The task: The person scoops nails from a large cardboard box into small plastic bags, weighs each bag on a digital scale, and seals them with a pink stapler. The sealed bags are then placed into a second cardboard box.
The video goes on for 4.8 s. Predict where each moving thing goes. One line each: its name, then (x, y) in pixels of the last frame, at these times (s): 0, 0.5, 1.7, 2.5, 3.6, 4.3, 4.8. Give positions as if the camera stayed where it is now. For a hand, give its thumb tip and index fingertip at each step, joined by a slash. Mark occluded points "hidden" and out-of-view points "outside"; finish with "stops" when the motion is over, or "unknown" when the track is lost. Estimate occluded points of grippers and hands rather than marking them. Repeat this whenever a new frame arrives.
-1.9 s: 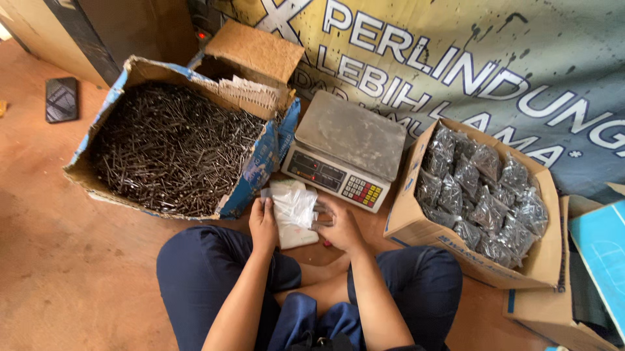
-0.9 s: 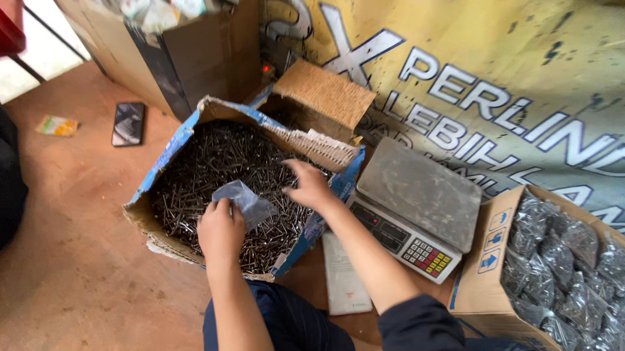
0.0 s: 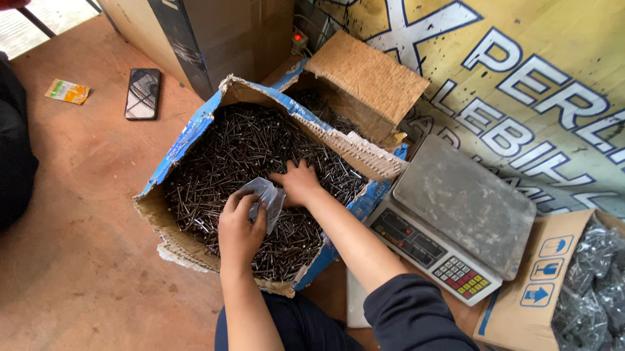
small clear plastic bag: (263, 200) (265, 207) (267, 191) (294, 191) stops
handful of nails: hidden hidden (295, 153) (290, 167) (297, 170) (295, 192) (293, 185)
left hand: (261, 203)/(259, 199) (266, 206)/(263, 200) (274, 207)/(276, 198) (304, 212)/(307, 212) stops
right hand: (280, 203)/(270, 176) (282, 195)/(272, 181) (311, 172)/(292, 153) (302, 191)/(289, 179) (308, 192)/(295, 177) (305, 197)/(293, 186) (300, 193)/(293, 185)

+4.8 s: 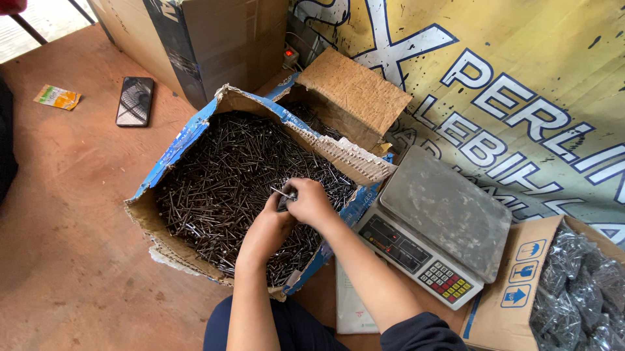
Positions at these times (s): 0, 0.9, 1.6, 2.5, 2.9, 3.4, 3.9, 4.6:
left hand: (294, 221)/(298, 219) (285, 216)/(291, 198) (290, 226)/(290, 221) (288, 223)/(284, 216) (288, 216)/(286, 207) (283, 214)/(284, 213) (283, 218)/(287, 212) (285, 220)/(287, 212)
right hand: (291, 201)/(284, 193) (303, 207)/(293, 200) (299, 210)/(299, 211) (307, 197)/(290, 188) (314, 211)/(293, 190) (305, 195)/(294, 195) (313, 180)/(298, 178) (291, 192)/(282, 184)

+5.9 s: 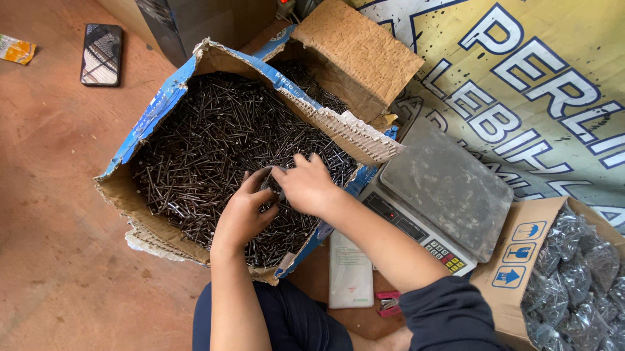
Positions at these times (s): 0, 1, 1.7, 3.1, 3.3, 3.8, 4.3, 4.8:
left hand: (276, 206)/(277, 200) (270, 191)/(272, 189) (269, 195)/(273, 195) (273, 198)/(272, 196) (273, 198)/(273, 195) (272, 198)/(274, 196) (276, 196)/(276, 195) (271, 194)/(278, 191)
right hand: (289, 186)/(278, 175) (243, 156)/(248, 96) (239, 153)/(240, 113) (278, 172)/(267, 166) (280, 174)/(268, 173) (295, 185)/(280, 189) (298, 147)/(282, 136) (276, 159)/(256, 130)

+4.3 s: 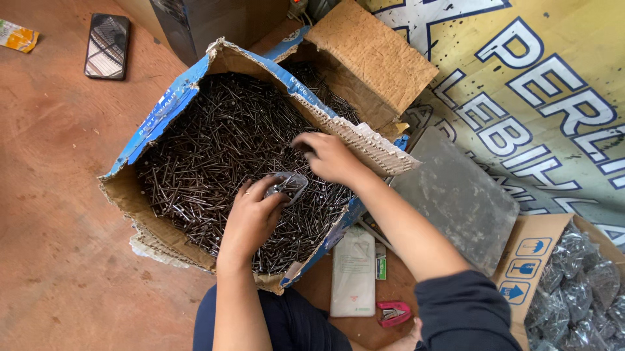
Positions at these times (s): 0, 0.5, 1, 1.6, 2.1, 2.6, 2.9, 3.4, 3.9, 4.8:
small clear plastic bag: (286, 187) (287, 184) (292, 188) (283, 184) (281, 189) (282, 187) (279, 186) (282, 188) (283, 190) (310, 222)
left hand: (285, 204)/(285, 202) (280, 201)/(287, 198) (285, 202)/(293, 202) (281, 202)/(285, 200) (280, 202)/(285, 202) (277, 200)/(282, 198) (266, 189)/(250, 167) (271, 197)/(273, 197) (270, 195)/(262, 190) (264, 188)/(274, 183)
right hand: (309, 153)/(292, 141) (284, 162)/(264, 133) (284, 153)/(268, 142) (305, 173)/(286, 165) (294, 191)/(278, 187) (292, 183)/(284, 178) (292, 174)/(291, 175) (290, 175)/(289, 177) (304, 179)/(302, 171) (341, 202)/(316, 183)

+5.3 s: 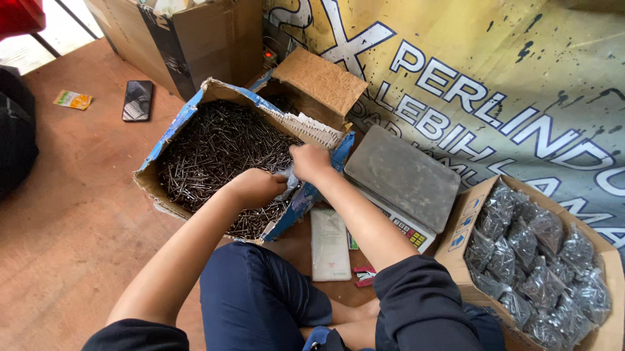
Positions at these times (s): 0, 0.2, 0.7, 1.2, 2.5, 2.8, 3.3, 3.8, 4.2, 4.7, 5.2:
small clear plastic bag: (287, 181) (279, 176) (295, 178) (382, 228) (251, 155) (257, 163) (258, 155) (263, 157) (261, 157) (258, 162) (257, 163)
handful of nails: hidden hidden hidden hidden hidden hidden hidden (284, 150) (265, 143) (255, 155) hidden
left hand: (271, 190)/(276, 191) (264, 174)/(262, 175) (281, 156)/(284, 154) (394, 211)/(395, 205) (241, 167)/(243, 164) (254, 165)/(256, 161) (250, 160)/(256, 158) (257, 164)/(261, 161) (257, 164)/(259, 162) stops
right hand: (297, 161)/(296, 158) (295, 156)/(296, 156) (331, 153)/(328, 150) (448, 213)/(441, 196) (264, 145)/(252, 134) (282, 191)/(266, 173) (273, 181)/(273, 185) (293, 155)/(280, 148) (266, 149)/(258, 140) (268, 153)/(252, 152) (272, 158)/(261, 162)

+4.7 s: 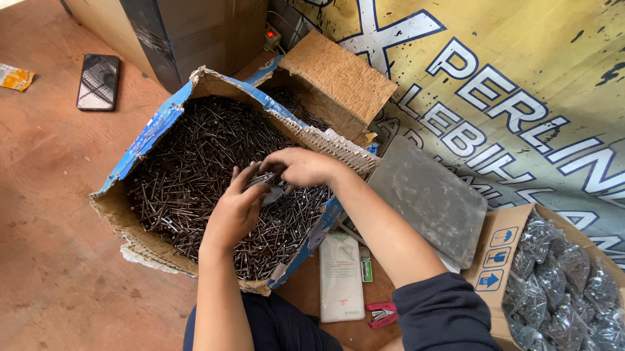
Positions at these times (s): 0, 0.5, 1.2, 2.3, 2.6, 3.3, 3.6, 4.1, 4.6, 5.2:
small clear plastic bag: (270, 188) (268, 188) (275, 188) outside (505, 348) (444, 196) (439, 201) stops
left hand: (263, 193)/(268, 190) (262, 194)/(267, 192) (270, 200)/(273, 198) outside (501, 316)/(487, 306) (414, 218)/(421, 213) (373, 330)/(381, 306) (366, 343)/(373, 316) (368, 340)/(373, 312) (404, 269)/(423, 253)
right hand: (284, 178)/(261, 172) (286, 180)/(269, 183) (292, 181)/(281, 186) outside (562, 333)/(549, 327) (437, 234)/(435, 234) (407, 325)/(404, 319) (398, 330)/(397, 325) (390, 328)/(389, 323) (449, 261)/(442, 244)

